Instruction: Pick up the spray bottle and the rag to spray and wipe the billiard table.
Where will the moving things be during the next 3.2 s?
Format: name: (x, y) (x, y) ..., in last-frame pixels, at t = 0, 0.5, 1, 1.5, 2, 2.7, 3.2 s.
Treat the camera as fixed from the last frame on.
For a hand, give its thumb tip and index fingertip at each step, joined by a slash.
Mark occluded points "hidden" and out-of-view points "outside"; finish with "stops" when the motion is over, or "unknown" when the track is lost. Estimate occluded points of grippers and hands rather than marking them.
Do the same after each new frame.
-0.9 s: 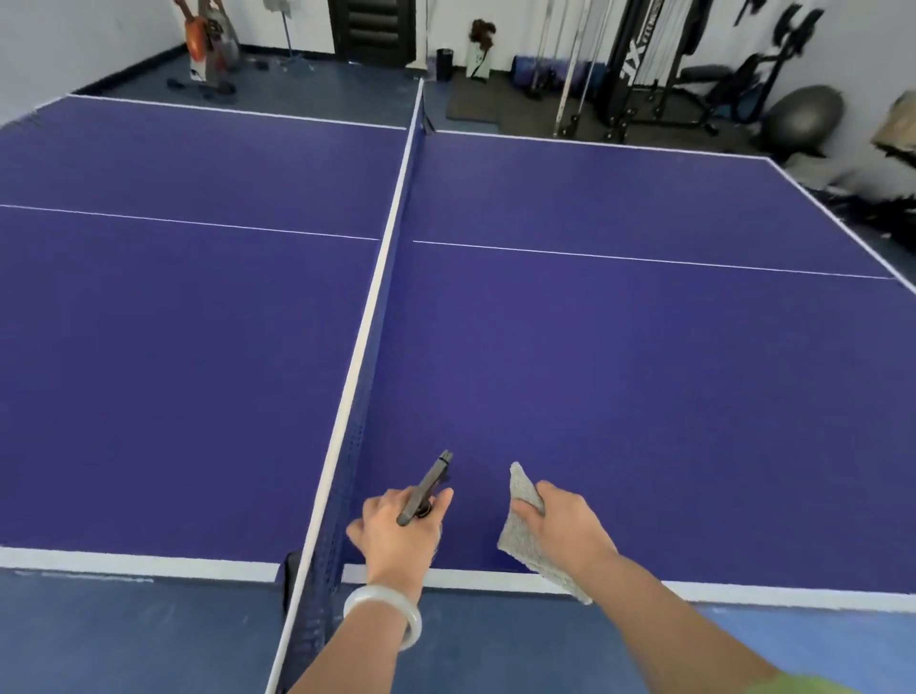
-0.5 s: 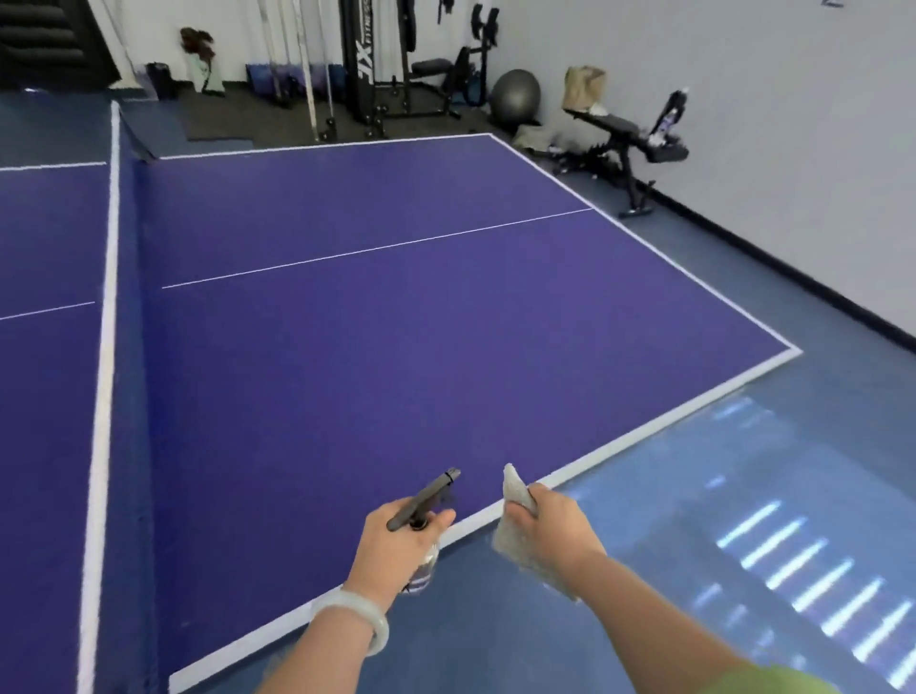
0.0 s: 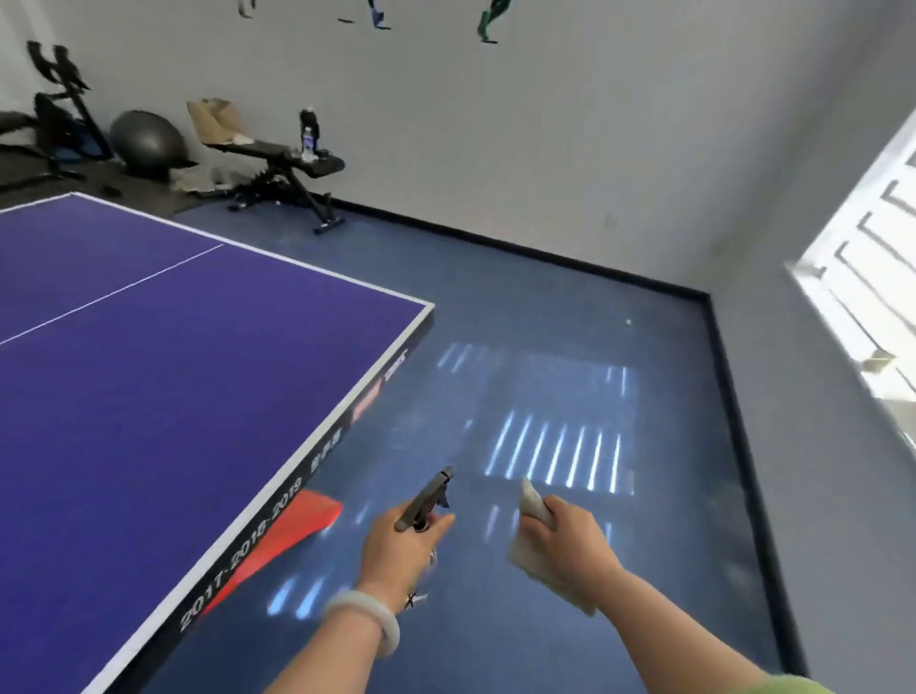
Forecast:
clear spray bottle with black trigger: (421, 535) (643, 458) (788, 424) (909, 439) outside outside outside
gray rag: (540, 551) (742, 511) (887, 505) outside outside outside outside
left hand: (449, 517)/(436, 533) (669, 457)/(650, 463) (815, 432)/(797, 429) outside outside outside outside
right hand: (532, 522)/(548, 536) (740, 495)/(764, 510) (893, 488)/(911, 507) outside outside outside outside

